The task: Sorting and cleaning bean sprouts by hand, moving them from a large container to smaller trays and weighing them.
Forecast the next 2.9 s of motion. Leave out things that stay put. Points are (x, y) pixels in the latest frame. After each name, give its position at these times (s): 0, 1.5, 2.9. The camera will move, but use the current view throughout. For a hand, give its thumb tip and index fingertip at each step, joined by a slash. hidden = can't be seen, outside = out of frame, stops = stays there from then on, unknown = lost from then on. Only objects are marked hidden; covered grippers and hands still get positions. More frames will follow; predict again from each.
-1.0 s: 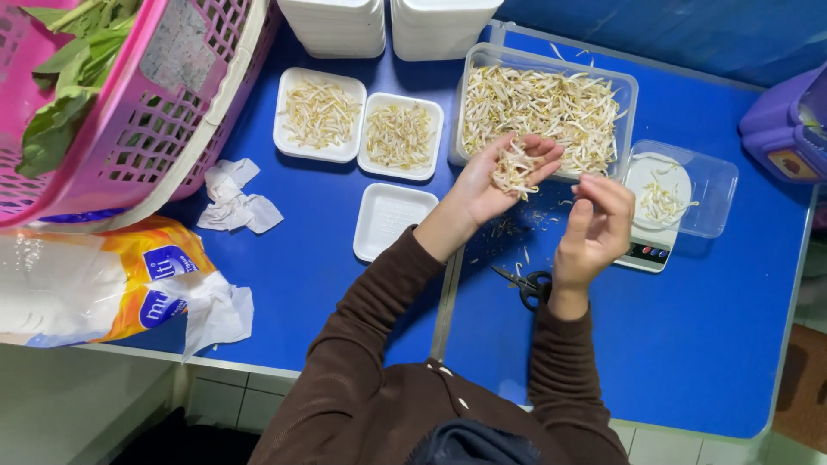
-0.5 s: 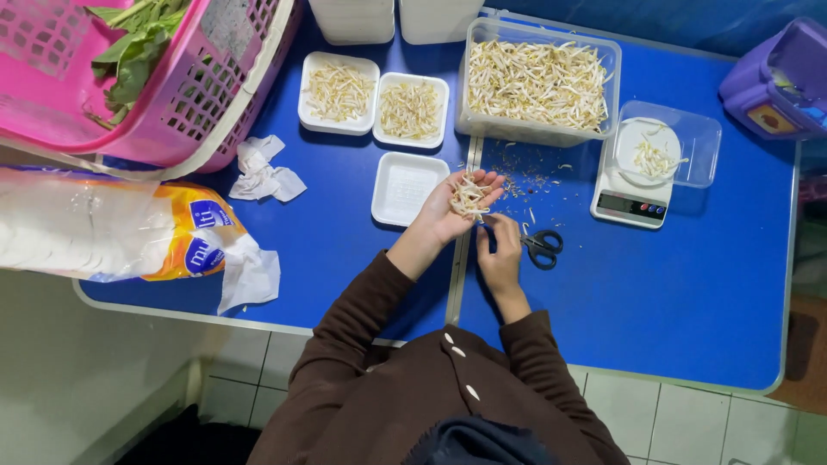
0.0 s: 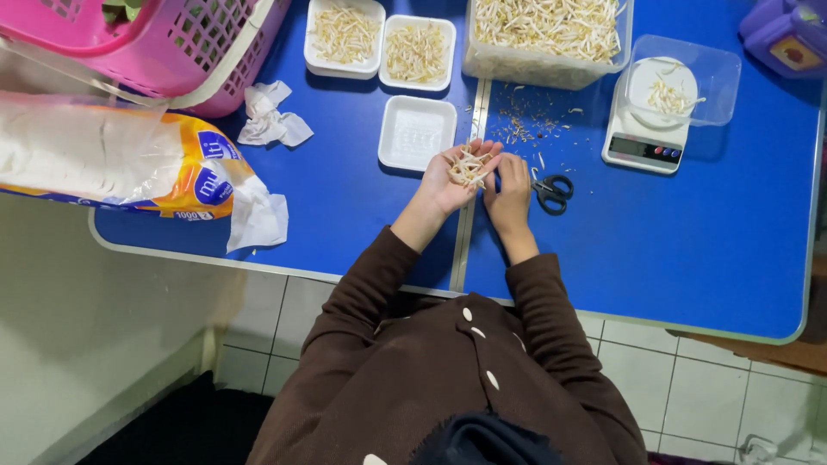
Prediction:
handful of bean sprouts: (468, 169) (480, 157) (492, 90)
left hand: (466, 147)/(481, 142) (476, 129)/(498, 129) (488, 71)/(510, 65)
right hand: (488, 168)/(492, 165) (491, 166)/(489, 156) (498, 74)/(496, 68)

